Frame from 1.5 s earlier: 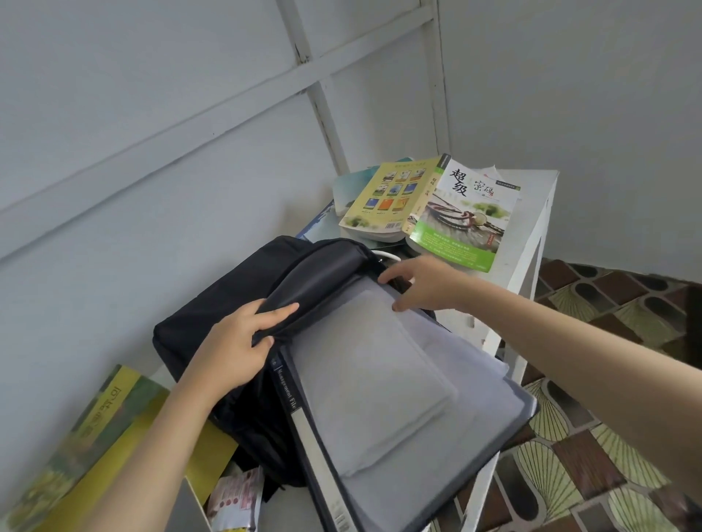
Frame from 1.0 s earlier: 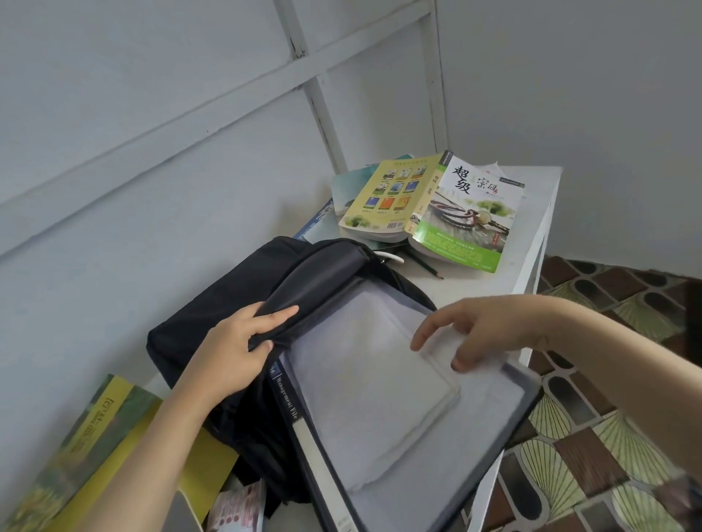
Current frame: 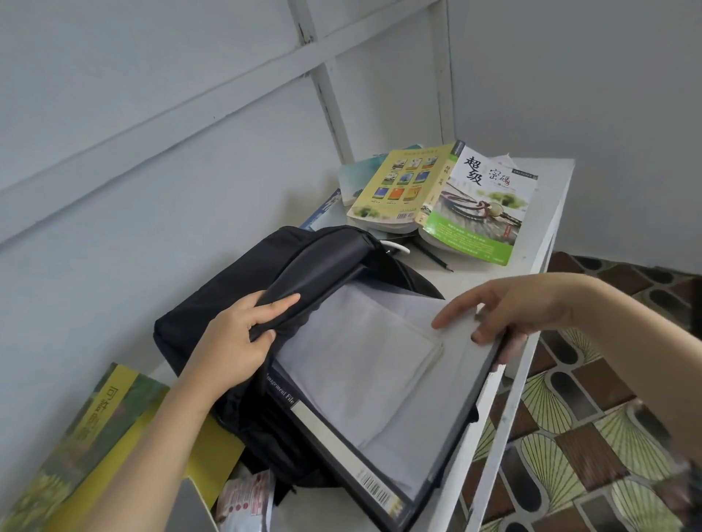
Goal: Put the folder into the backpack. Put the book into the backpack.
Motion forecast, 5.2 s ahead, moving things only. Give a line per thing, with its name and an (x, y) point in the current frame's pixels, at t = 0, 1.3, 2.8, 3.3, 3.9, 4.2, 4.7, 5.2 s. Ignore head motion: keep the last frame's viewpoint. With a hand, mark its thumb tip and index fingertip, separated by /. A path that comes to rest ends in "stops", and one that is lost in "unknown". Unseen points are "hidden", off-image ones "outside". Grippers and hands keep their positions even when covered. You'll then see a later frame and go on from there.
black backpack: (269, 291) (305, 343) (297, 344) stops
transparent document folder: (378, 389) (330, 354) hidden (334, 383) stops
green and white book: (450, 200) (450, 200) (455, 191) (413, 148) (400, 134) (401, 137) (406, 217) (452, 278)
left hand: (272, 326)/(303, 291) (271, 330)/(299, 288) (450, 222)/(442, 201) (387, 151)/(407, 125) (339, 124)/(339, 109) (358, 133)/(361, 105) (355, 219)/(377, 172) (349, 373)/(338, 257)
right hand: (476, 343)/(439, 333) (387, 315)/(371, 289) (471, 159)/(460, 165) (443, 140)/(432, 115) (422, 108)/(412, 87) (435, 124)/(422, 99) (466, 223)/(450, 175) (515, 293)/(510, 241)

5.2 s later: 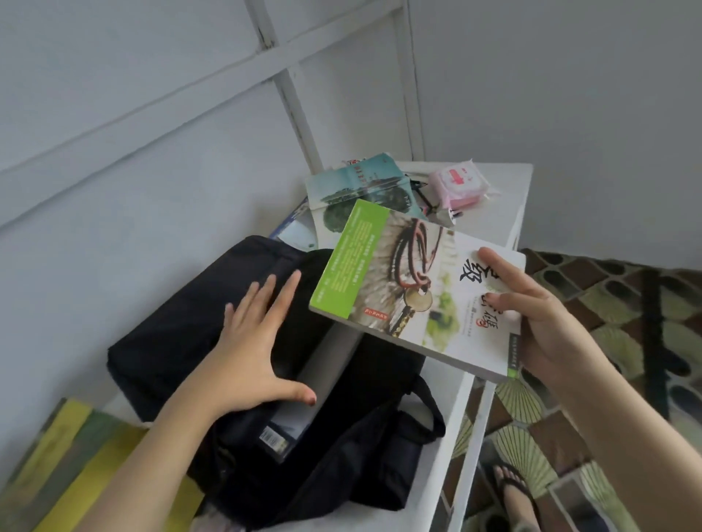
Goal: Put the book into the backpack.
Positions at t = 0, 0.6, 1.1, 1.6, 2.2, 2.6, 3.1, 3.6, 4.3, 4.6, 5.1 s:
black backpack: (280, 367) (275, 361) (276, 369) (271, 370) (267, 371) (264, 371) (260, 369) (274, 371) stops
green and white book: (419, 291) (406, 360) (305, 323) (266, 330) (263, 317) (256, 308) (250, 306) (266, 317) stops
teal book with tree cover: (356, 189) (356, 189) (356, 189) (356, 189) (356, 189) (356, 189) (356, 189) (356, 189) (364, 196) (361, 198) (362, 149)
left hand: (319, 394)/(303, 275) (248, 322)/(280, 302) (226, 292)/(257, 256) (205, 271)/(237, 234) (194, 270)/(233, 235) (191, 271)/(229, 234) (193, 269)/(228, 230) (234, 309)/(266, 262) (328, 213)/(337, 204) (318, 211)/(332, 199) (307, 147)/(319, 116)
right hand: (480, 303)/(472, 252) (461, 350)/(439, 307) (346, 331)/(327, 285) (287, 333)/(297, 291) (275, 354)/(253, 331) (259, 341)/(245, 312) (272, 347)/(266, 308) (309, 361)/(290, 337) (398, 197)/(387, 190) (394, 182)/(385, 183) (391, 140)/(385, 118)

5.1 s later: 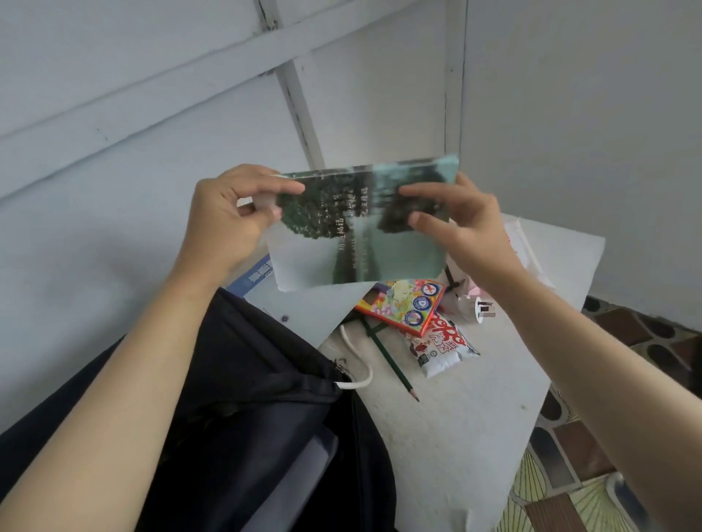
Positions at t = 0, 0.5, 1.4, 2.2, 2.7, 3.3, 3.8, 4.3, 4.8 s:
black backpack: (230, 433) (230, 433) (230, 433) (235, 422) (236, 429) (226, 433) (227, 445) (224, 454) (228, 454)
teal book with tree cover: (360, 225) (365, 287) (405, 482) outside outside outside (202, 497) (180, 463) (163, 472)
left hand: (280, 209)/(298, 172) (277, 256)/(287, 227) outside/(173, 464) outside/(108, 448) outside outside/(116, 499) outside/(64, 530) outside/(50, 516) outside
right hand: (406, 217)/(401, 185) (442, 293)/(420, 215) outside/(521, 493) outside/(444, 526) outside/(429, 512) outside/(370, 523) outside/(244, 442) (181, 508)/(206, 437) outside/(175, 453)

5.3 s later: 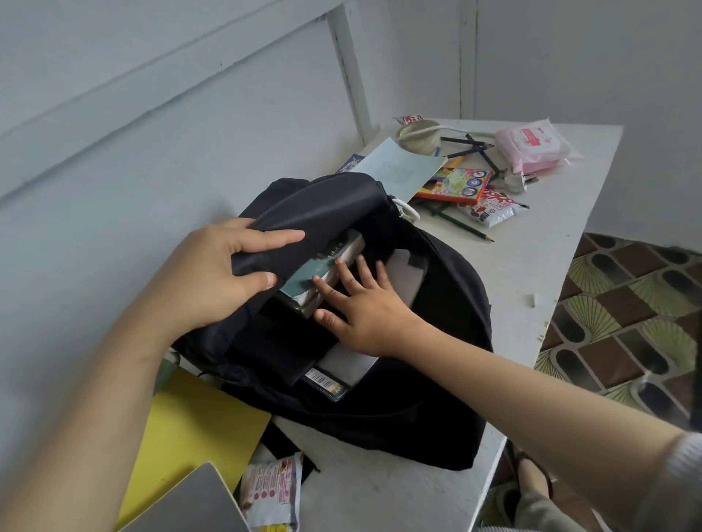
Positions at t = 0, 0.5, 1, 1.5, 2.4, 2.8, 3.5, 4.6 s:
black backpack: (318, 335) (317, 334) (317, 334) (317, 334) (317, 334) (317, 334) (318, 320) (321, 316)
pale blue book: (395, 170) (395, 170) (383, 164) (383, 157) (459, 158) (494, 195) (526, 275) (474, 323)
left hand: (275, 271)/(310, 226) (324, 270)/(330, 261) (356, 180)/(359, 179) (338, 170)/(350, 152) (399, 169)/(418, 146) (424, 185)/(425, 147) (335, 293)/(321, 204) (325, 319)/(348, 294)
right hand: (316, 311)/(315, 273) (419, 258)/(400, 253) (412, 152)/(404, 150) (404, 139)/(392, 136) (501, 142)/(487, 114) (545, 220)/(532, 175) (589, 303)/(584, 256) (535, 317)/(509, 281)

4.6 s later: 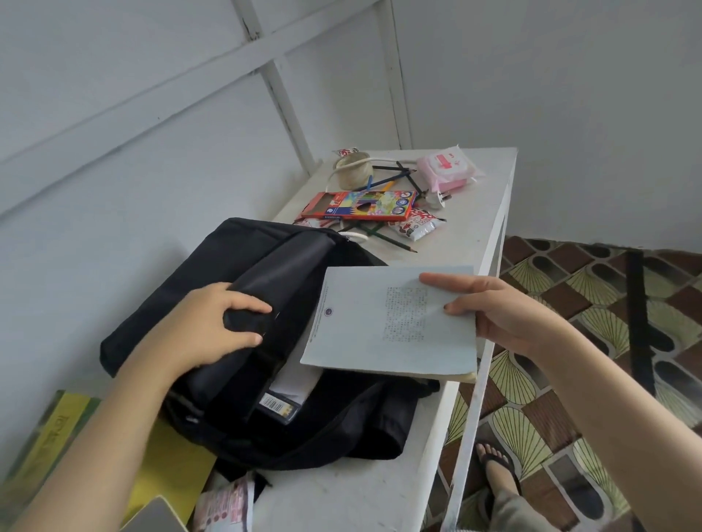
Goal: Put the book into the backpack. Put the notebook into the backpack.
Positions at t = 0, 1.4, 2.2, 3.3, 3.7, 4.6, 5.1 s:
black backpack: (274, 340) (267, 349) (263, 339) (204, 383) stops
pale blue book: (393, 321) (284, 290) (269, 287) hidden hidden hidden hidden
gray notebook: (156, 518) (156, 518) (156, 518) outside outside outside (144, 438)
left hand: (263, 336)/(280, 310) (212, 317)/(237, 266) (202, 306)/(230, 255) outside outside outside (35, 510)/(33, 457)
right hand: (446, 310)/(421, 282) (279, 349)/(279, 295) (260, 350)/(243, 311) outside outside (56, 455)/outside (218, 361)/(159, 351)

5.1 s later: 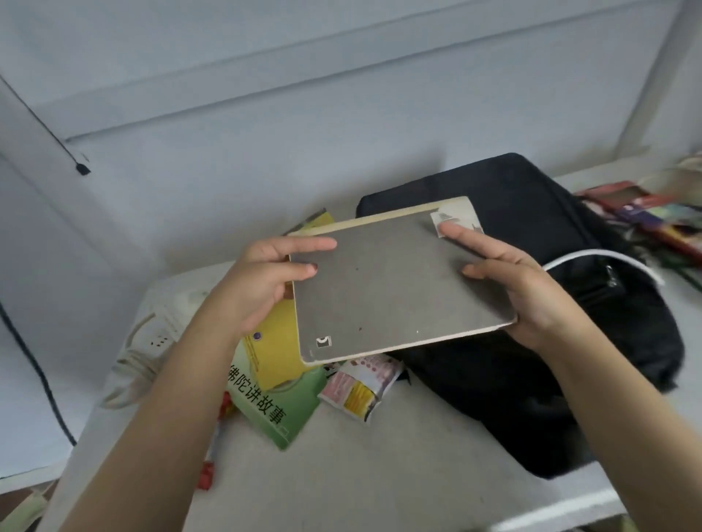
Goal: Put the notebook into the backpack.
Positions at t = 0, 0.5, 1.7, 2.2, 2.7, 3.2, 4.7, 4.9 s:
black backpack: (537, 307) (537, 307) (497, 300) (514, 286) (536, 291) (541, 281) (550, 277) (541, 283)
gray notebook: (400, 283) (573, 283) (658, 311) (595, 353) (546, 260) (526, 243) hidden hidden
left hand: (313, 270)/(337, 241) (466, 250)/(459, 190) (461, 255)/(492, 271) (459, 246)/(512, 209) (460, 225)/(516, 184) (457, 220)/(510, 181) (470, 254)/(465, 223) (446, 275)/(453, 255)
right hand: (460, 272)/(439, 232) (632, 327)/(650, 258) outside (680, 387)/(670, 319) (545, 300)/(547, 247) (525, 266)/(542, 241) (567, 219)/(538, 210) (550, 223)/(530, 234)

